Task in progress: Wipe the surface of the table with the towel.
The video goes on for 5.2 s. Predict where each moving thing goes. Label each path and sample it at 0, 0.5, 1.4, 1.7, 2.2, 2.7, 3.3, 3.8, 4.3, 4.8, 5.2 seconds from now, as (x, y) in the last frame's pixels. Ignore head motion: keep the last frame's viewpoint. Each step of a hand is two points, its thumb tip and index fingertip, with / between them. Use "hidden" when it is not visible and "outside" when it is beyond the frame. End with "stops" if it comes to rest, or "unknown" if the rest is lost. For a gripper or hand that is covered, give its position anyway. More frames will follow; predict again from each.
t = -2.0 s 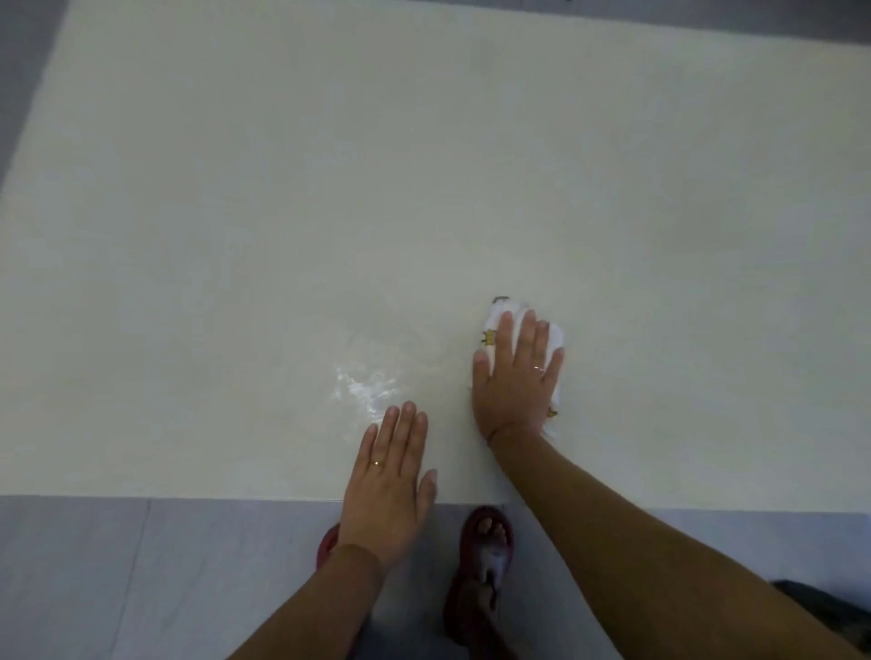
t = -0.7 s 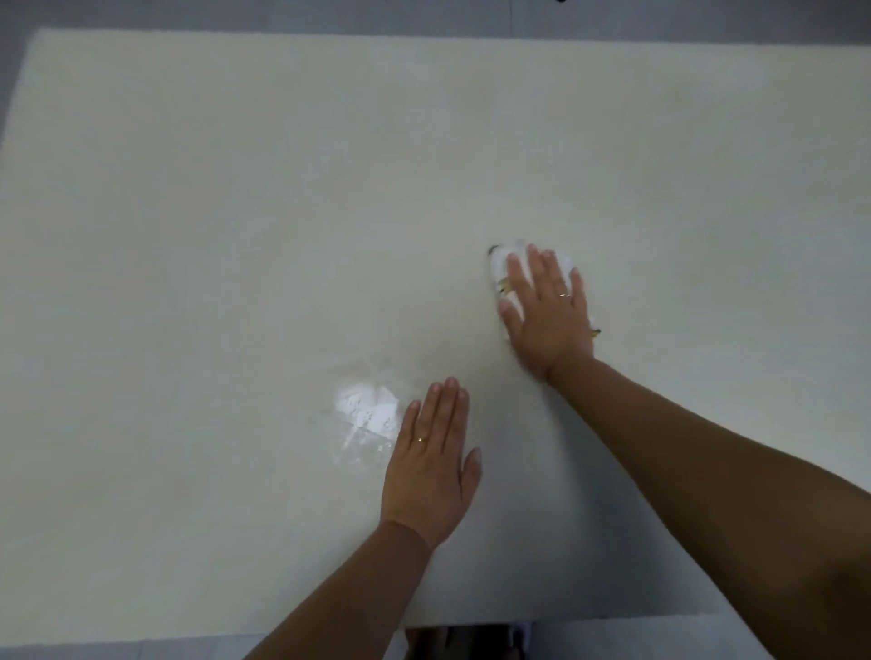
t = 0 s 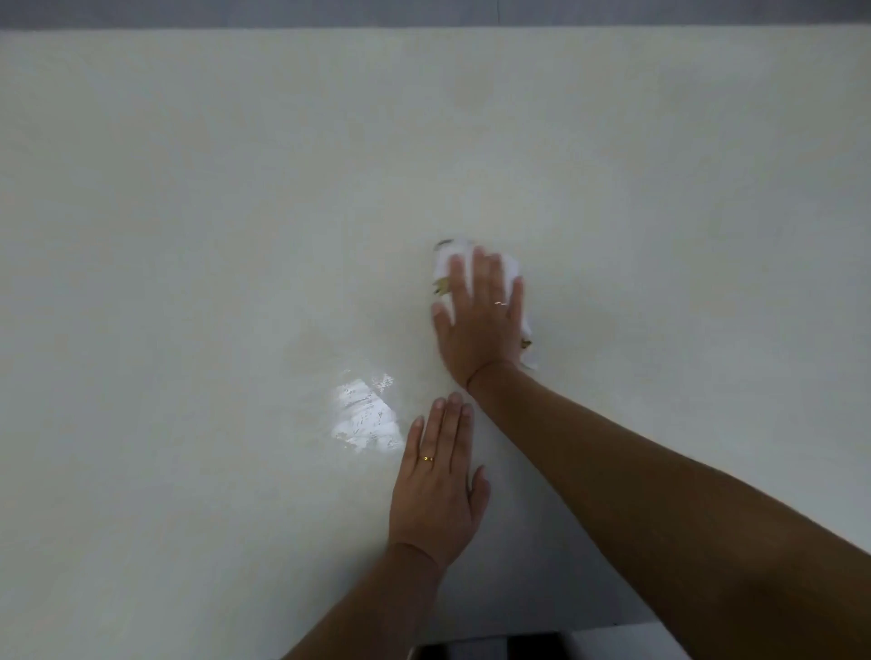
white towel with yellow prints: (480, 298) (477, 253) (527, 181) (451, 194) (463, 149) (464, 120) (512, 52) (583, 46) (613, 89) (607, 132) (553, 188)
left hand: (478, 466)/(461, 406) (466, 370)/(442, 327) (462, 354)/(441, 308) (472, 296)/(442, 254) (471, 264)/(437, 219) (471, 262)/(436, 220) (484, 222)/(447, 177) (483, 224)/(447, 182) (490, 235)/(452, 197) (516, 297)/(483, 255) (515, 297)/(484, 253)
right hand: (444, 304)/(464, 257) (444, 257)/(461, 213) (497, 185)/(515, 146) (435, 214)/(421, 173) (445, 166)/(435, 128) (444, 135)/(436, 97) (486, 60)/(490, 25) (556, 51)/(566, 18) (586, 96)/(592, 61) (579, 142)/(584, 105) (530, 206)/(529, 164)

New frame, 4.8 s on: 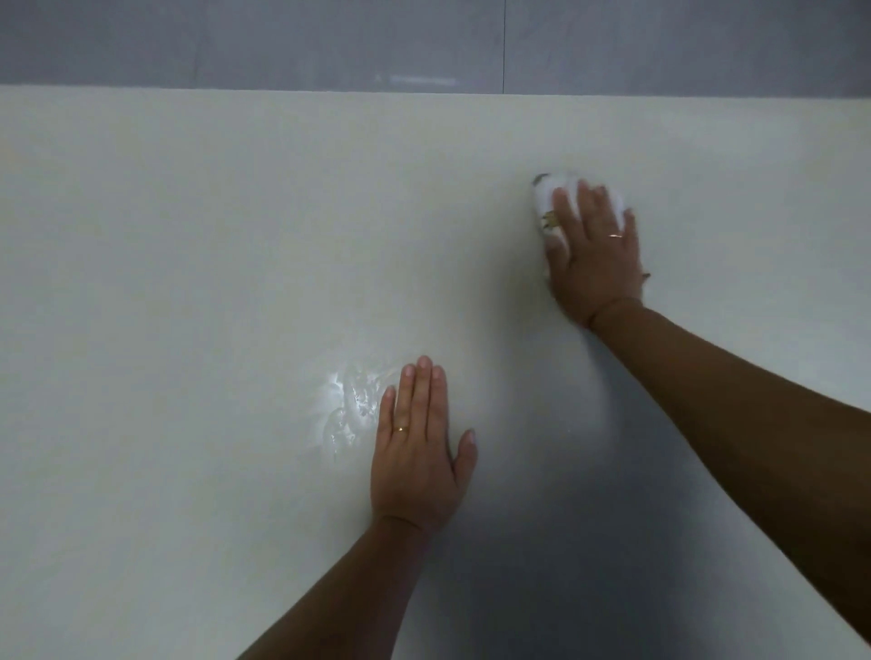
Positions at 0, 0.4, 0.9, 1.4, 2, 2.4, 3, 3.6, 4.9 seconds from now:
white towel with yellow prints: (588, 229) (518, 296) (551, 323) (551, 384) (646, 402) (578, 465) (644, 520) (653, 573) outside
left hand: (464, 428)/(431, 371) (463, 427)/(432, 370) (461, 426)/(430, 367) (481, 553)/(454, 488) (479, 557)/(454, 491) (492, 592)/(460, 523) outside/(463, 586) outside/(475, 644) outside
right hand: (554, 238)/(564, 193) (491, 314)/(493, 265) (520, 338)/(528, 288) (521, 409)/(522, 354) (603, 406)/(626, 361) (546, 483)/(551, 431) (599, 526)/(618, 475) (610, 569)/(649, 525) outside

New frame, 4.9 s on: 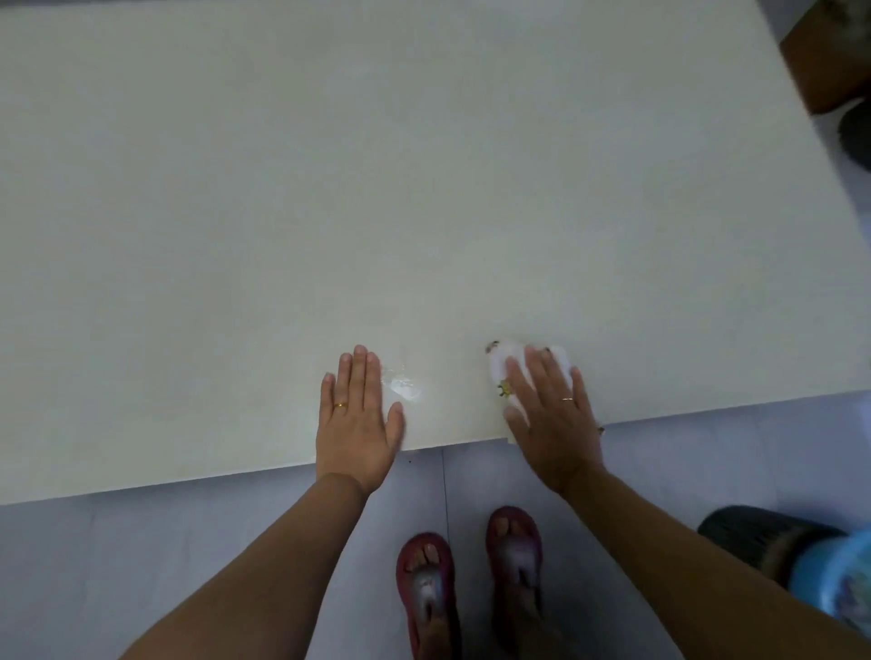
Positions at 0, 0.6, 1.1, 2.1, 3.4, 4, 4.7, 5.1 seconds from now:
white towel with yellow prints: (539, 389) (628, 331) (601, 264) (564, 203) (534, 170) (543, 181) (523, 166) (552, 135)
left hand: (392, 402)/(365, 354) (507, 346)/(481, 303) (502, 352)/(478, 309) (503, 332)/(484, 307) (511, 182)/(477, 181) (507, 189)/(476, 169) (492, 213)/(465, 185) (492, 217)/(465, 189)
right hand: (513, 404)/(516, 361) (598, 335)/(612, 301) (573, 269)/(586, 232) (534, 207)/(552, 172) (552, 150)/(520, 158) (563, 173)/(573, 137) (495, 166)/(503, 138) (527, 127)/(540, 99)

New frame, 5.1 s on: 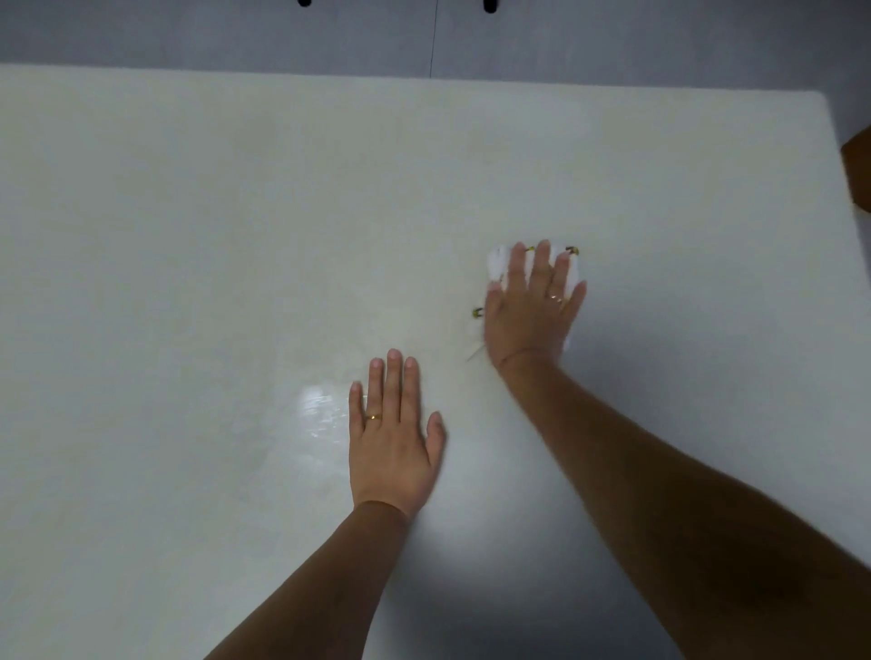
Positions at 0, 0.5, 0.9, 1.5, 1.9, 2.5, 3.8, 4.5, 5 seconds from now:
white towel with yellow prints: (531, 298) (532, 267) (517, 238) (545, 204) (545, 180) (518, 152) (581, 153) (659, 232) (662, 286)
left hand: (428, 412)/(404, 362) (427, 419)/(403, 367) (430, 413)/(406, 361) (458, 361)/(434, 309) (470, 272)/(443, 227) (471, 278)/(443, 234) (469, 275)/(442, 233) (514, 333)/(485, 288) (513, 332)/(484, 287)
right hand: (500, 285)/(523, 248) (500, 254)/(523, 217) (490, 240)/(491, 201) (520, 190)/(542, 157) (517, 177)/(525, 140) (485, 136)/(511, 104) (554, 159)/(555, 119) (626, 227)/(651, 193) (626, 282)/(657, 246)

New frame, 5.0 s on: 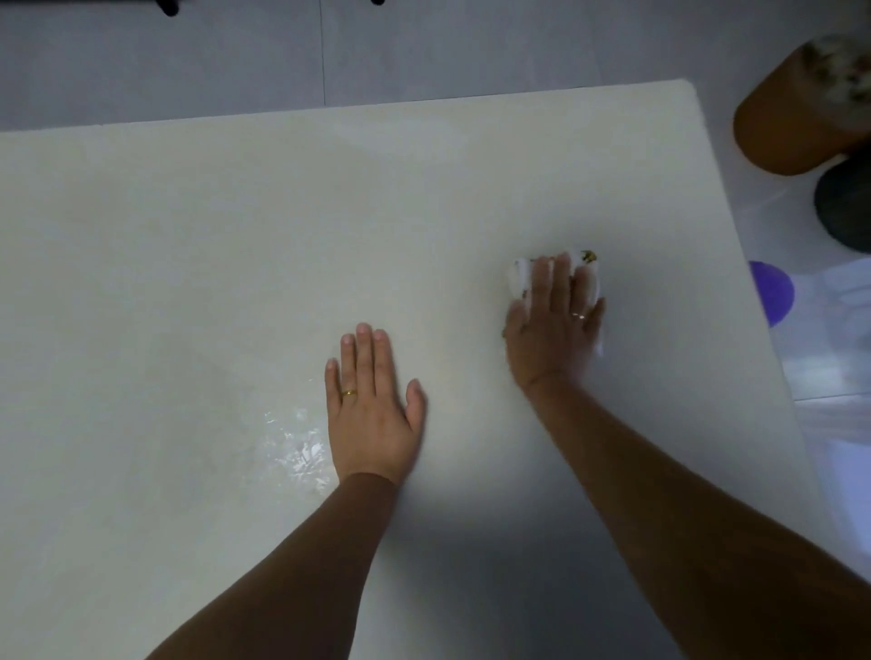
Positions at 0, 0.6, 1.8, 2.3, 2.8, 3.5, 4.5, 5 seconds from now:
white towel with yellow prints: (554, 305) (528, 400) (592, 515) (611, 586) (634, 638) outside (682, 650) (693, 590)
left hand: (407, 380)/(373, 335) (453, 500)/(428, 441) (454, 503)/(425, 441) (489, 641)/(450, 574) (485, 640)/(446, 574) (491, 641)/(450, 577) (587, 573)/(550, 513) (583, 574)/(547, 510)
right hand: (519, 306)/(545, 263) (488, 409)/(506, 361) (552, 525)/(564, 468) (576, 600)/(588, 538) outside/(601, 595) outside/(584, 635) (642, 652)/(654, 587) (650, 601)/(654, 537)

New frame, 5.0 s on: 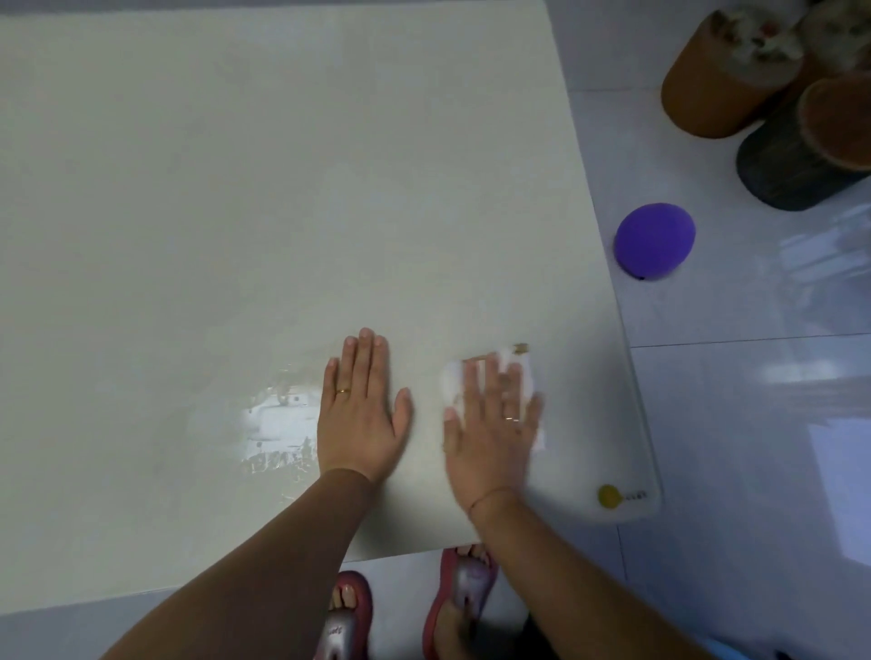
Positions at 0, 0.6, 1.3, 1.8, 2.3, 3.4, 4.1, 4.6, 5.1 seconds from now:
white towel with yellow prints: (493, 404) (444, 352) (489, 272) (491, 259) (480, 213) (468, 99) (429, 52) (487, 42) (499, 84)
left hand: (397, 389)/(374, 339) (394, 390)/(375, 340) (393, 393)/(377, 344) (389, 255)/(368, 218) (391, 264)/(369, 223) (396, 185)/(372, 156) (400, 167)/(378, 138) (399, 171)/(377, 140) (399, 163)/(376, 134)
right hand: (451, 409)/(468, 365) (411, 375)/(412, 326) (462, 284)/(462, 246) (466, 281)/(456, 244) (451, 231)/(450, 196) (442, 100)/(453, 65) (403, 44)/(417, 15) (456, 34)/(477, 7) (471, 88)/(487, 55)

